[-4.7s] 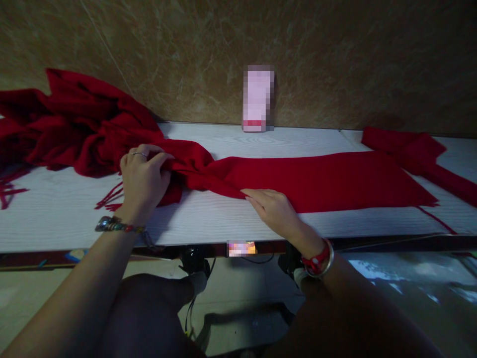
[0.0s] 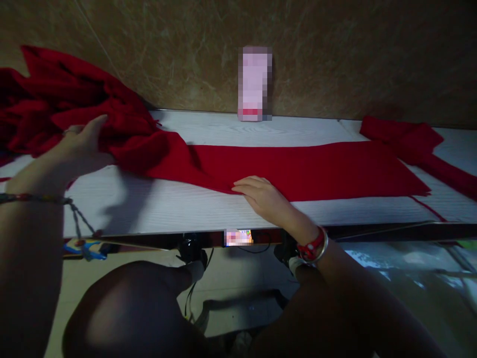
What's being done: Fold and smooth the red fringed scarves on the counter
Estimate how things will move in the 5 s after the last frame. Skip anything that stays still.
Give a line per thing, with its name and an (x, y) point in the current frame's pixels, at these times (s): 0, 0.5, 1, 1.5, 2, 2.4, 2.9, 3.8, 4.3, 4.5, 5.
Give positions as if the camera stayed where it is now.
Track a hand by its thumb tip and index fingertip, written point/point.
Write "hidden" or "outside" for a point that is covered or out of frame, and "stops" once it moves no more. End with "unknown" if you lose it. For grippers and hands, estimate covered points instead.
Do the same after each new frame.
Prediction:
red fringed scarf: (224, 169) (221, 171) (219, 172) (219, 171) (218, 173) stops
right hand: (243, 191)/(227, 192) (249, 194)/(230, 194) (246, 196)/(229, 195) (244, 194)/(228, 192) (244, 196)/(229, 196) (246, 199)/(228, 196) (230, 197)/(221, 198) (228, 202)/(216, 203) (229, 201)/(220, 201) (230, 200)/(221, 199) (227, 199)/(221, 197)

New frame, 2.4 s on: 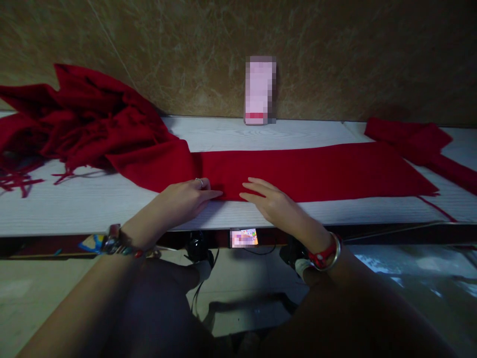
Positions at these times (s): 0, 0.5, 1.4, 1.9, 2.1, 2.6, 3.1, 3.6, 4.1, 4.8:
left hand: (208, 197)/(220, 193) (214, 198)/(220, 191) (207, 184)/(207, 180) (204, 192)/(204, 191) (206, 194)/(205, 192) (201, 188)/(199, 188) (204, 183)/(211, 175) (217, 156)/(210, 147) (223, 172)/(218, 158) (220, 171)/(216, 157)
right hand: (254, 199)/(236, 196) (238, 197)/(229, 198) (236, 202)/(224, 203) (238, 201)/(229, 201) (238, 200)/(229, 199) (235, 199)/(229, 198) (235, 200)/(228, 198) (235, 200)/(228, 199) (238, 181)/(237, 166) (238, 168)/(234, 156)

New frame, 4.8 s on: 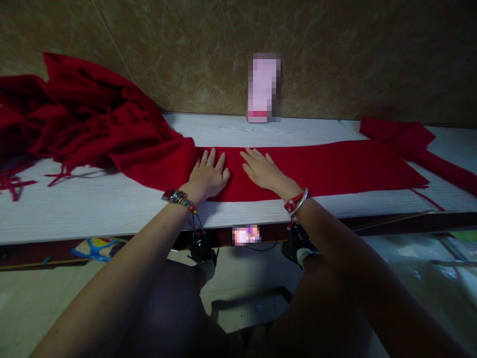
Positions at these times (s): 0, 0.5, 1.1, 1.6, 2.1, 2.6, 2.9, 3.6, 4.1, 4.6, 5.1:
left hand: (227, 168)/(221, 155) (230, 166)/(222, 154) (240, 161)/(234, 150) (241, 162)/(232, 151) (272, 158)/(262, 148) (272, 158)/(263, 148) (271, 158)/(263, 148) (265, 164)/(258, 153) (252, 182)/(251, 166) (228, 194)/(235, 180) (220, 189)/(236, 184)
right hand: (245, 165)/(239, 153) (270, 158)/(272, 146) (293, 158)/(292, 148) (334, 145)/(338, 139) (324, 157)/(319, 148) (376, 141)/(375, 138) (307, 177)/(299, 161) (310, 185)/(303, 172) (291, 192)/(283, 177) (269, 196)/(259, 191) (259, 197)/(253, 196)

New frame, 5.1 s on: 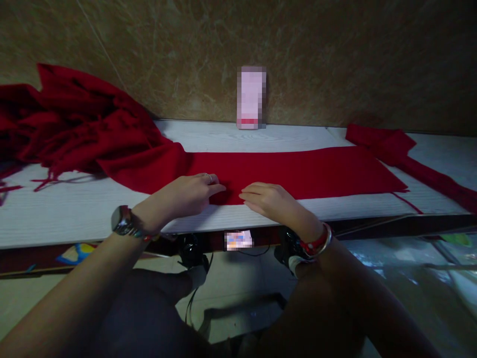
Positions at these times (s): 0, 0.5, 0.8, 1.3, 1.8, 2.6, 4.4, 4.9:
left hand: (207, 193)/(224, 189) (217, 193)/(229, 192) (222, 196)/(229, 191) (221, 189)/(233, 187) (223, 185)/(230, 183) (223, 184)/(228, 184) (197, 183)/(202, 185) (195, 193)/(201, 196)
right hand: (244, 201)/(239, 200) (250, 200)/(241, 200) (252, 197)/(241, 196) (249, 198)/(241, 195) (251, 194)/(238, 192) (249, 192)/(240, 188) (260, 183)/(249, 183) (257, 193)/(247, 195)

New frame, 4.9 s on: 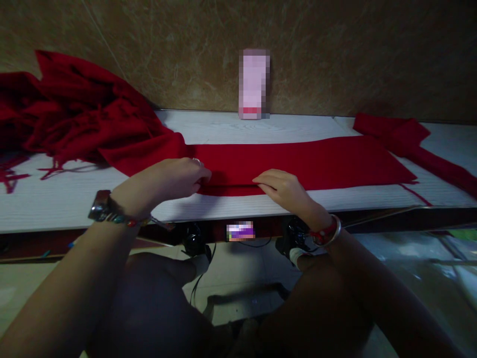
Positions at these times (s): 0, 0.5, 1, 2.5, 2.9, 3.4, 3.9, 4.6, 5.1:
left hand: (196, 183)/(203, 187) (230, 186)/(229, 176) (236, 197)/(241, 181) (232, 187)/(227, 191) (237, 187)/(238, 169) (234, 194)/(234, 185) (236, 186)/(236, 183) (229, 189)/(230, 191) (236, 189)/(232, 190)
right hand: (258, 183)/(248, 185) (259, 191)/(249, 192) (261, 192)/(250, 195) (261, 194)/(253, 199) (262, 190)/(252, 194) (261, 194)/(253, 199) (262, 185)/(254, 187) (261, 190)/(254, 194) (259, 196)/(253, 199)

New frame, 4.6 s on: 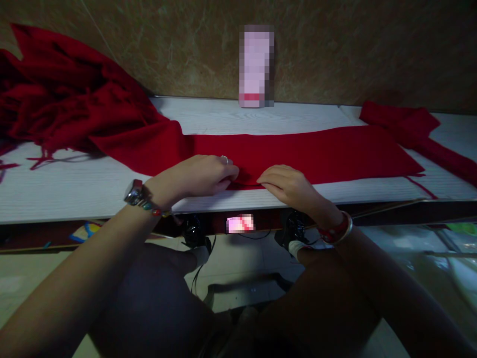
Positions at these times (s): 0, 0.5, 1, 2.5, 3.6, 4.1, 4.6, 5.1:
left hand: (228, 180)/(230, 183) (235, 181)/(232, 181) (233, 181)/(245, 171) (241, 179)/(246, 164) (234, 181)/(241, 185) (206, 181)/(203, 189) (223, 181)/(236, 179) (222, 170)/(226, 171)
right hand: (262, 182)/(254, 186) (260, 188)/(254, 191) (259, 188)/(253, 191) (260, 179)/(252, 166) stops

